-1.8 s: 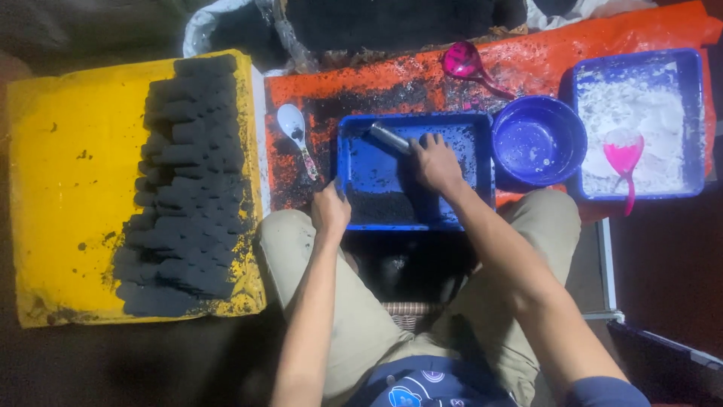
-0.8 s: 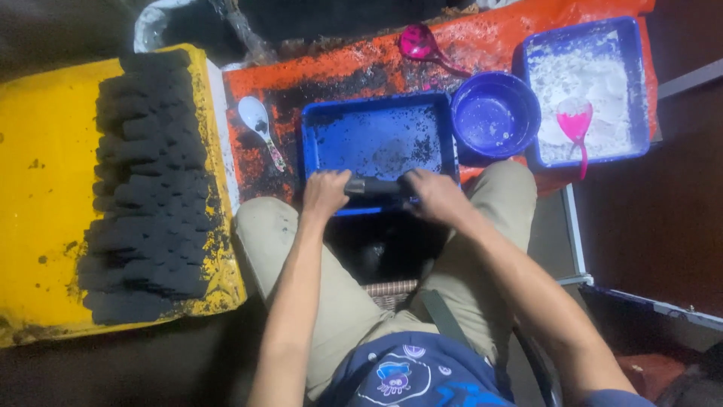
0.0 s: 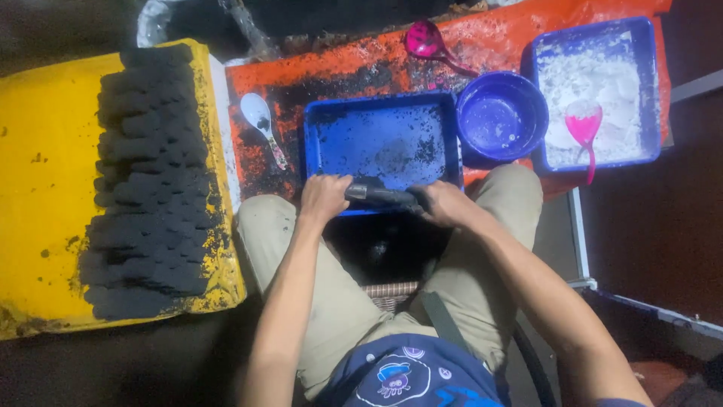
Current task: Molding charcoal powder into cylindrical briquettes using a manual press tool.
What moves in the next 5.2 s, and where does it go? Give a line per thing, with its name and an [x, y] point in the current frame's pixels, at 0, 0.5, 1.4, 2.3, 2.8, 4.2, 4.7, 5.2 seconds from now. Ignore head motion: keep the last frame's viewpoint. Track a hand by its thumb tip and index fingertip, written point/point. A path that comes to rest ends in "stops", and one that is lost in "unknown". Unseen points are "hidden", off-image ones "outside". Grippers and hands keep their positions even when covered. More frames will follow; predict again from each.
silver metal tube mold: [349, 191] [349, 189] [339, 178] [356, 199] [357, 201] [356, 190] [356, 191] [361, 186]
dark cylindrical plunger: [398, 198] [399, 193] [411, 163] [413, 141] stops
left hand: [343, 198]/[346, 188] [343, 196]/[343, 189] [347, 187]/[340, 181] [361, 208]/[355, 205] [361, 212]/[358, 211] [352, 192]/[361, 182] [352, 195]/[357, 188] [343, 184]/[358, 174]
right hand: [415, 210]/[415, 193] [417, 205]/[414, 193] [422, 181]/[423, 158] [397, 202]/[374, 188] [397, 211]/[373, 197] [380, 222]/[369, 196] [386, 198]/[375, 194] [363, 202]/[359, 196]

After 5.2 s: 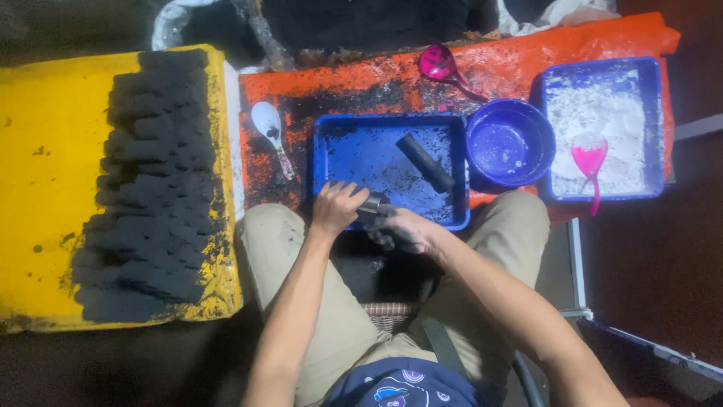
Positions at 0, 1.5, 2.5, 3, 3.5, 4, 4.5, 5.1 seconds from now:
silver metal tube mold: [368, 203] [362, 189] [360, 188] [362, 195] [365, 196] [346, 171] [351, 171] [357, 172]
left hand: [350, 200]/[366, 191] [368, 184]/[369, 183] [365, 186]/[364, 181] [370, 191]/[371, 190] [354, 186]/[369, 181] [363, 175]/[353, 171] [350, 153]/[355, 161] [358, 153]/[342, 160]
right hand: [372, 222]/[367, 215] [359, 207]/[369, 197] [367, 200]/[368, 193] [397, 209]/[376, 198] [364, 225]/[362, 220] [381, 199]/[380, 192] [382, 214]/[374, 195] [366, 216]/[364, 200]

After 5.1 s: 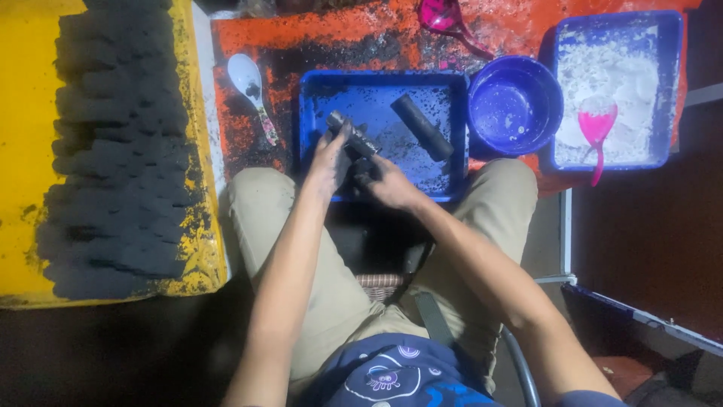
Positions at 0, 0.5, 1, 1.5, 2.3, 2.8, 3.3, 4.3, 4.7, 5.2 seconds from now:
silver metal tube mold: [351, 136] [340, 125] [344, 127] [342, 116] [338, 151] [352, 136] [338, 151] [345, 136] [346, 135] [336, 134]
left hand: [353, 114]/[334, 122] [330, 111]/[331, 111] [345, 106]/[325, 116] [341, 98]/[338, 97] [324, 104]/[323, 124] [332, 106]/[342, 117] [329, 111]/[323, 125] [330, 100]/[336, 112] [342, 110]/[336, 115] [327, 96]/[321, 113]
right hand: [361, 184]/[358, 167] [389, 141]/[380, 149] [389, 160]/[368, 142] [367, 144]/[358, 150] [339, 188]/[334, 177] [355, 158]/[355, 151] [341, 193]/[338, 173] [368, 170]/[365, 166] [368, 174]/[369, 167] [352, 147]/[357, 158]

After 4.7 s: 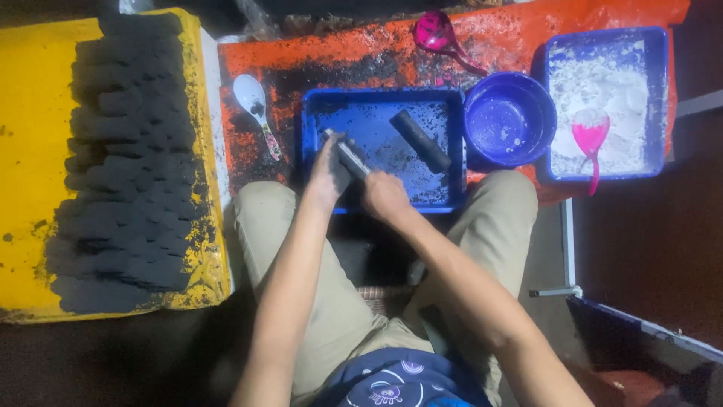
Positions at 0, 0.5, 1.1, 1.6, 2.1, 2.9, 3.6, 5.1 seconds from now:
silver metal tube mold: [348, 155] [338, 154] [339, 157] [346, 146] [326, 136] [345, 146] [330, 134] [392, 128]
left hand: [343, 131]/[337, 136] [329, 118]/[323, 134] [332, 127]/[320, 136] [332, 114]/[342, 126] [329, 123]/[321, 129] [346, 131]/[342, 135] [342, 120]/[333, 124] [385, 176]/[339, 146]
right hand: [370, 191]/[370, 185] [353, 168]/[359, 178] [369, 192]/[355, 169] [351, 177]/[348, 170] [363, 172]/[365, 174] [382, 180]/[374, 167] [379, 168]/[384, 165] [389, 147]/[398, 125]

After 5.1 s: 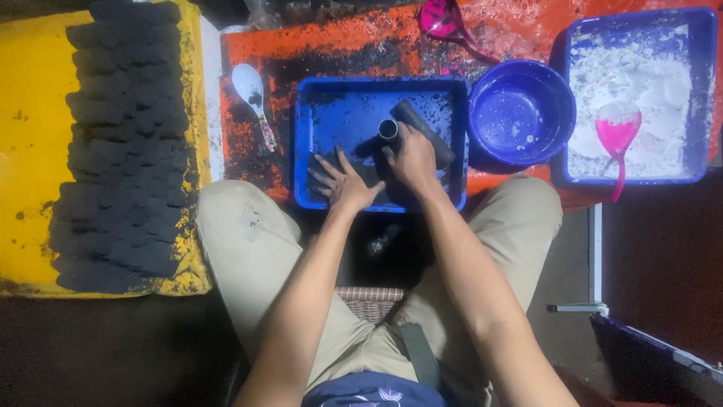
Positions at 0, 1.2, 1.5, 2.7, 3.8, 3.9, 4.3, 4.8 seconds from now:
left hand: [382, 181]/[334, 149] [351, 100]/[327, 95] [348, 111]/[348, 98] [400, 130]/[395, 104] [375, 106]/[325, 92] [367, 97]/[327, 92] [342, 101]/[334, 92] [381, 122]/[376, 107]

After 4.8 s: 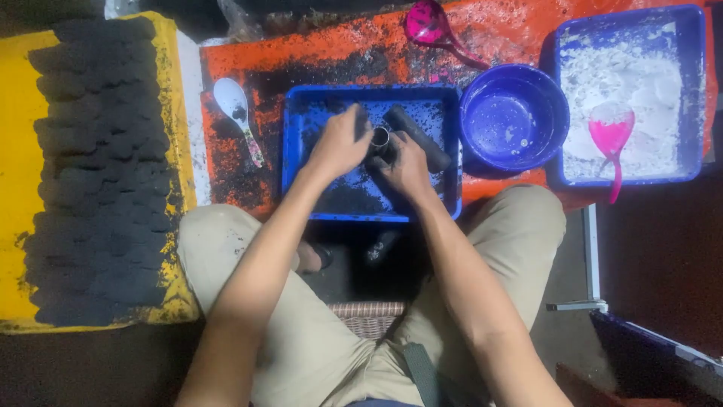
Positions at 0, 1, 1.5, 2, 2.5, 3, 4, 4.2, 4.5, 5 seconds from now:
left hand: [369, 132]/[364, 117] [397, 137]/[389, 111] [363, 160]/[318, 128] [349, 118]/[332, 110] [364, 201]/[351, 135] [363, 130]/[346, 105] [390, 97]/[394, 106] [391, 109]/[392, 111] [383, 127]/[385, 122] [371, 154]/[326, 119]

